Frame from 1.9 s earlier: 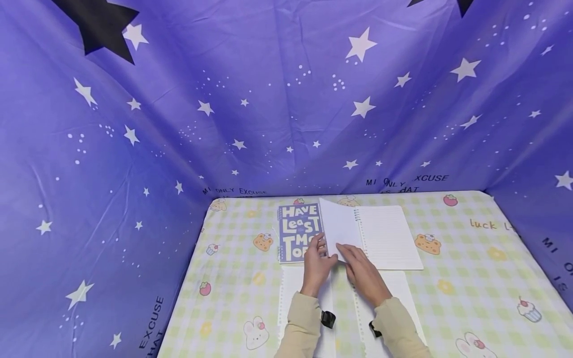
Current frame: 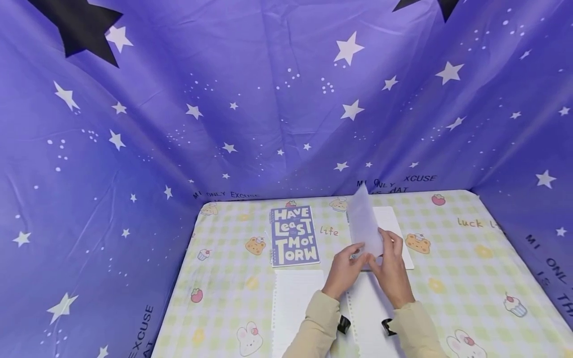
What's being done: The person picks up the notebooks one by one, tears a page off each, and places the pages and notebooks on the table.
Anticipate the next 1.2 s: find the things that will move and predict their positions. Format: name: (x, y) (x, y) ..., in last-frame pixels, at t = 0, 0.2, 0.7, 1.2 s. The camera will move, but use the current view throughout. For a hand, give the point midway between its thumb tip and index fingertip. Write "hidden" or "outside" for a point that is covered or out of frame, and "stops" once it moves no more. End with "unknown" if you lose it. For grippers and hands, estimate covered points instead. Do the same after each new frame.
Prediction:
left hand: (375, 250) (374, 256) (377, 262) (378, 264)
right hand: (385, 243) (392, 243) (397, 249) (400, 255)

